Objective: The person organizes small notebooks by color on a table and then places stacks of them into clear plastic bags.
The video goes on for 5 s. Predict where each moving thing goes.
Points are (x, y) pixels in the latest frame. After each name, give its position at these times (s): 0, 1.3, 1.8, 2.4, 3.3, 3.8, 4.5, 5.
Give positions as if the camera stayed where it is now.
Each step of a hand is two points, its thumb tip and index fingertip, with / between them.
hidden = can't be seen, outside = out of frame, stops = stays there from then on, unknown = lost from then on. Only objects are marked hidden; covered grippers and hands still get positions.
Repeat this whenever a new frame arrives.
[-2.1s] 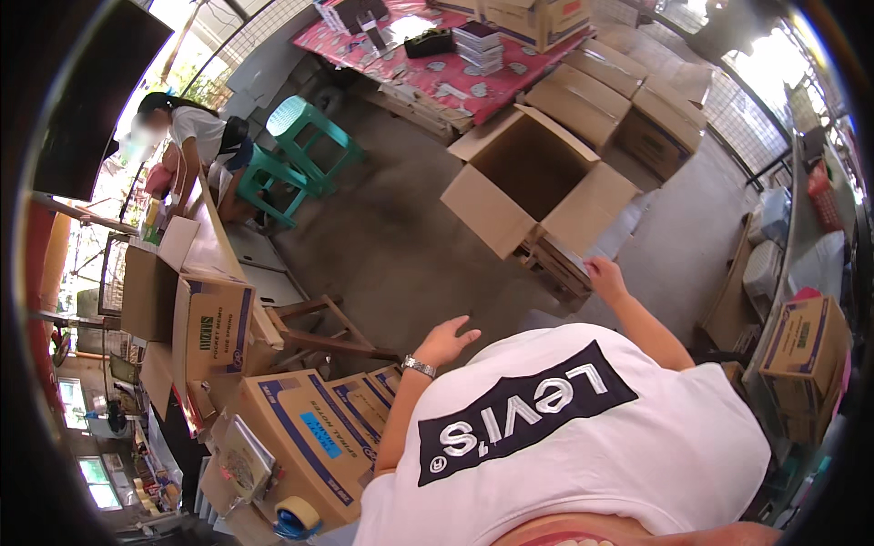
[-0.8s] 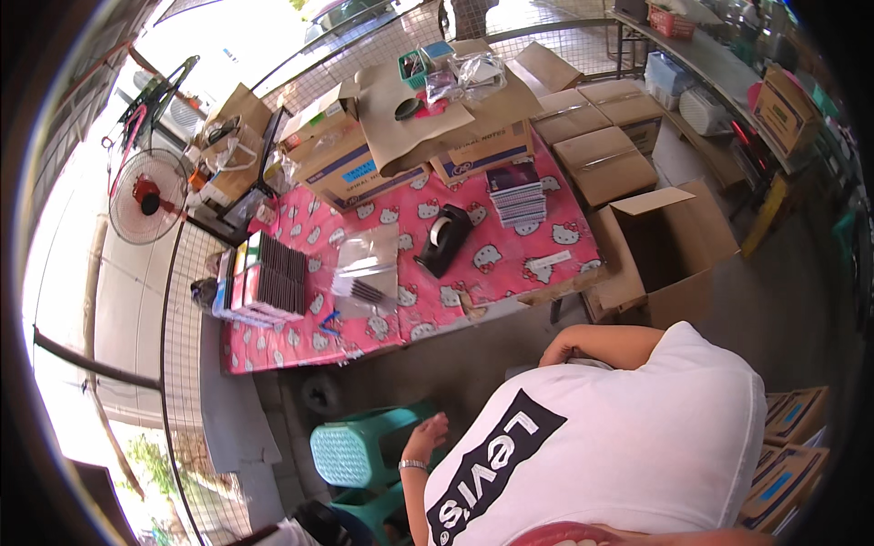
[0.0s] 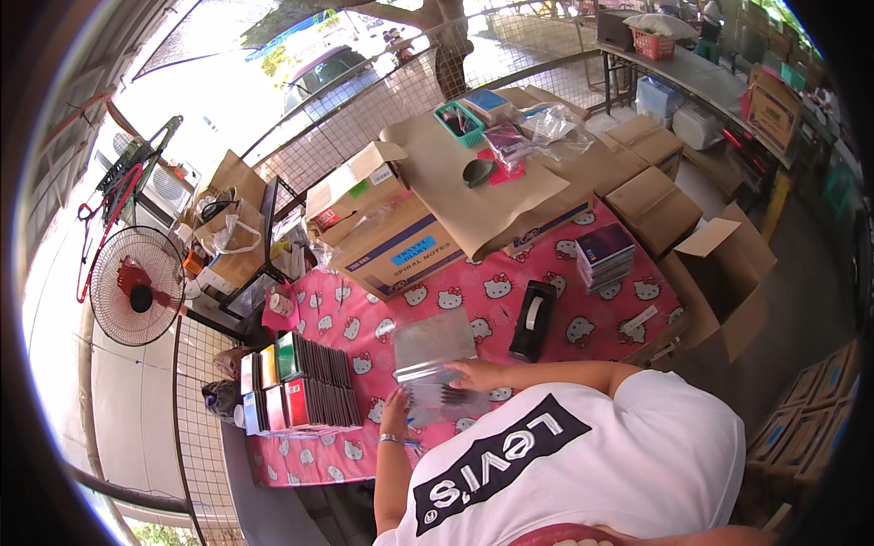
left hand: (398, 394)/(400, 389) (433, 382)/(436, 377) (434, 380)/(434, 377) (433, 384)/(434, 374) (431, 399)/(431, 394) (427, 396)/(426, 389) (430, 395)/(434, 383) (430, 393)/(435, 381)
right hand: (448, 388)/(442, 367) (444, 388)/(446, 378) (440, 388)/(444, 381) (444, 383)/(444, 378) (442, 404)/(442, 398) (525, 340)/(534, 340) (473, 372)/(472, 370) (436, 386)/(454, 379)

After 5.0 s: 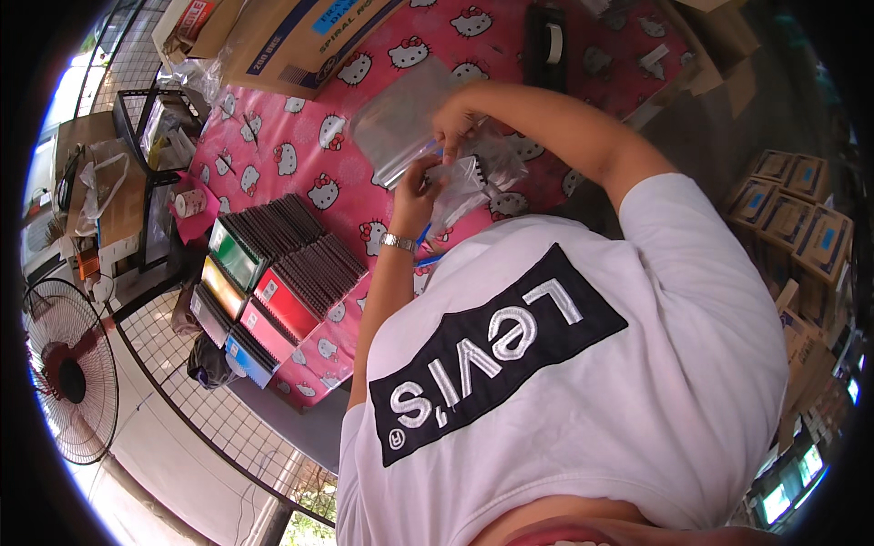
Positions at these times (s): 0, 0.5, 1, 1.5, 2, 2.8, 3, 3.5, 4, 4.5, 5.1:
plastic-wrapped notebook pack: (459, 177) (457, 152) outside outside stops
purple spiral notebook: hidden hidden hidden (206, 324) (217, 293) (286, 349) hidden hidden hidden hidden hidden
yellow spiral notebook: (223, 288) (223, 288) (223, 288) (223, 288) (230, 273) (191, 291) (286, 353) (348, 355) (347, 350) hidden hidden
green spiral notebook: (234, 254) (234, 254) (234, 254) (234, 254) (234, 254) (213, 295) (312, 352) (374, 351) (382, 352) (371, 355) (397, 353)
red spiral notebook: (285, 303) (285, 303) (285, 303) (285, 303) (285, 303) (285, 303) (285, 303) (288, 346) (367, 374) (354, 374) (378, 375)
pink spiral notebook: (266, 333) (266, 333) (266, 333) (266, 333) (266, 333) (266, 333) (266, 333) (266, 333) (264, 342) (263, 324) (261, 312)
left hand: (445, 180)/(443, 161) (443, 176)/(433, 149) (400, 199)/(402, 184) (197, 346)/(193, 341) (223, 302)/(206, 303) (281, 376)/(272, 358) (292, 403)/(283, 364) (347, 383)/(340, 362) (362, 389)/(361, 369) (349, 390)/(346, 372) (371, 389)/(371, 372)
right hand: (447, 167)/(462, 150) (473, 177)/(472, 126) outside (258, 223)/(250, 216) (213, 252)/(208, 233) (181, 286)/(161, 266) (250, 351)/(210, 327) (275, 347)/(260, 322) (256, 341)/(233, 316) (252, 320)/(238, 289) (249, 296)/(234, 279)

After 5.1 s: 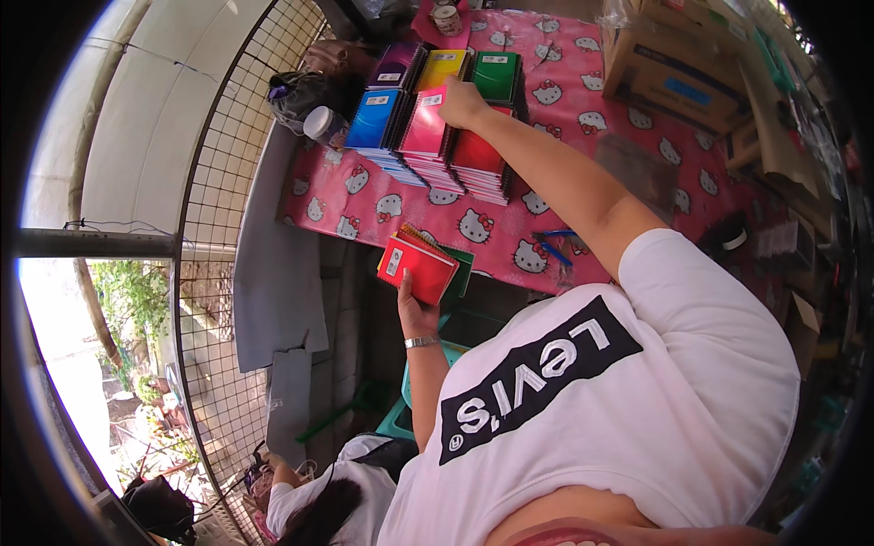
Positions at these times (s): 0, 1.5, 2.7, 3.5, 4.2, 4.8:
notebook stack with blue cover: hidden (621, 216) (622, 214) (632, 197) (627, 196) (624, 194)
clear plastic wrapper: hidden (642, 196) (642, 196) (642, 196) (642, 196) (623, 214)
left hand: (402, 270)/(412, 261) (605, 239)/(608, 196) (602, 240)/(600, 204) (604, 178)/(602, 159) (611, 185)/(603, 186) (537, 239)/(541, 229)
right hand: (443, 103)/(449, 83) (611, 240)/(633, 202) (641, 219)/(652, 200) (641, 209)/(636, 210) (592, 251)/(599, 249) (580, 248)/(586, 245)

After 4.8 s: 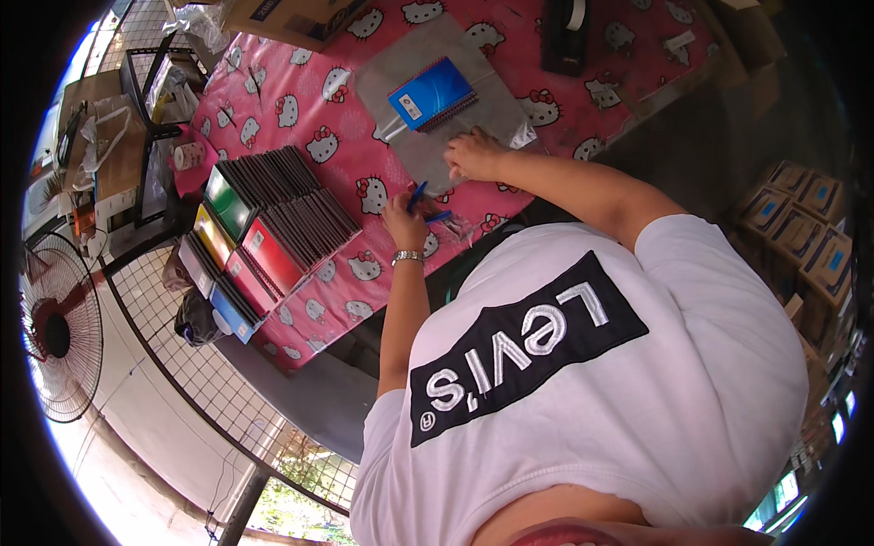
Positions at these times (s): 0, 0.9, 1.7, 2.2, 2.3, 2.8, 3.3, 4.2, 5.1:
clear plastic wrapper: (444, 120) (444, 106) (437, 93) (436, 94) (433, 91) (429, 100) (443, 92) (429, 94) (428, 100)
left hand: (417, 206)/(410, 196) (379, 132)/(366, 121) (476, 144)/(460, 107) (471, 137)/(460, 107) (456, 124)/(450, 104) (403, 120)/(390, 100) (423, 101)/(420, 92) (443, 115)/(429, 97) (446, 138)/(431, 111)
right hand: (454, 174)/(457, 165) (455, 81)/(451, 83) (436, 65)/(445, 68) (416, 52)/(412, 50) (425, 59)/(417, 56) (447, 95)/(442, 84) (448, 149)/(440, 120) (579, 69)/(577, 68) (455, 92)/(456, 75)

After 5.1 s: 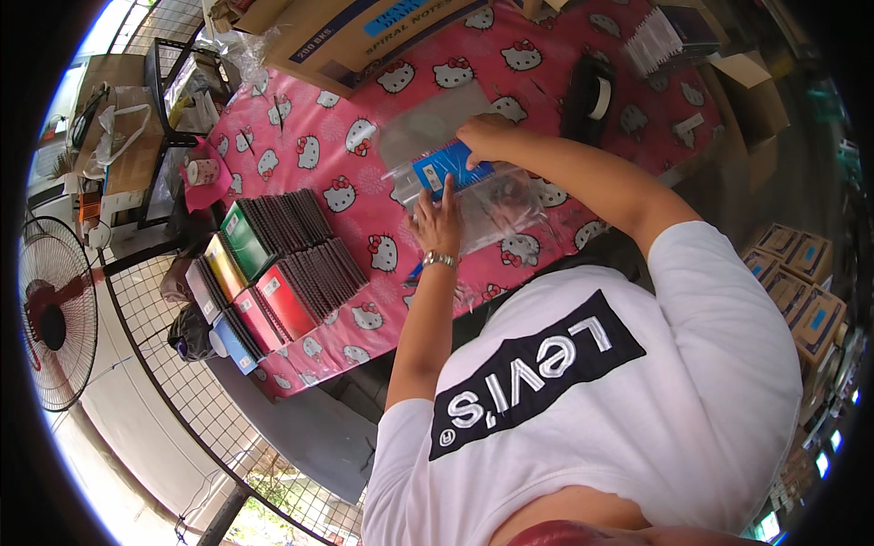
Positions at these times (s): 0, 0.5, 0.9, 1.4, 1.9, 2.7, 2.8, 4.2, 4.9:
notebook stack with blue cover: (452, 168) (471, 211) (469, 221) (482, 243) (471, 217) (467, 215) (470, 207) (479, 237) (469, 222)
clear plastic wrapper: (449, 173) (462, 201) (464, 212) (478, 236) (469, 215) (460, 209) (465, 201) (473, 222) (464, 214)
left hand: (458, 205)/(448, 179) (441, 218)/(441, 195) (445, 201)/(448, 182) (458, 230)/(457, 208) (446, 209)/(437, 198) (454, 211)/(447, 190) (456, 211)/(450, 189) (414, 202)/(417, 195) (458, 199)/(449, 188)
right hand: (473, 163)/(475, 145) (491, 173)/(479, 181) (476, 198)/(462, 185) (488, 227)/(476, 210) (472, 183)/(478, 179) (474, 173)/(481, 172) (450, 198)/(460, 173) (498, 174)/(493, 159) (472, 196)/(466, 187)

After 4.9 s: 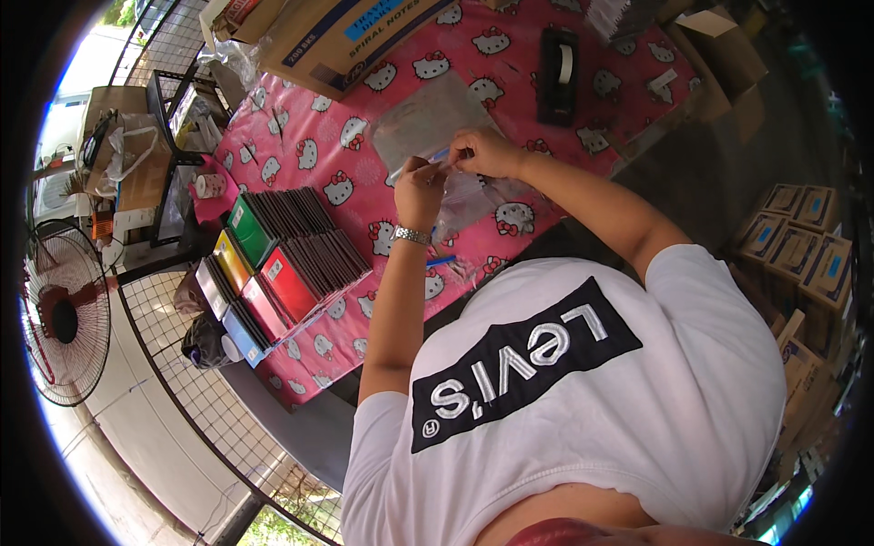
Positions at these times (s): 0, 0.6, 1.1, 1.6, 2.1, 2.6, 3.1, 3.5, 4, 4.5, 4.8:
notebook stack with blue cover: (451, 177) (449, 177) (459, 166) (457, 176) (460, 175) (558, 50) outside outside stops
clear plastic wrapper: (445, 171) (444, 172) (460, 162) (456, 173) (459, 172) (558, 46) outside outside stops
purple spiral notebook: (213, 287) (213, 287) (213, 287) (213, 287) (213, 287) (213, 287) (213, 287) (213, 287) (219, 289) (207, 283) (305, 325)
yellow spiral notebook: (232, 262) (232, 262) (232, 262) (232, 262) (232, 262) (232, 262) (232, 262) (232, 262) (238, 266) (257, 225) (253, 219)
left hand: (446, 174)/(437, 165) (452, 190)/(442, 183) (450, 181)/(438, 165) (445, 186)/(442, 168) (441, 195)/(450, 169) (421, 190)/(429, 162) (363, 231)/(366, 213) (191, 327)/(188, 321) (222, 296)/(213, 298) (207, 289)/(198, 282) (311, 348)/(297, 340)
right hand: (459, 168)/(452, 161) (460, 180)/(468, 173) (568, 94)/(564, 99) (446, 150)/(460, 150) (474, 170)/(473, 158) (572, 47)/(590, 24) outside (295, 194)/(286, 190) (229, 241)/(230, 229) (257, 221)/(258, 186) (247, 207)/(251, 176)

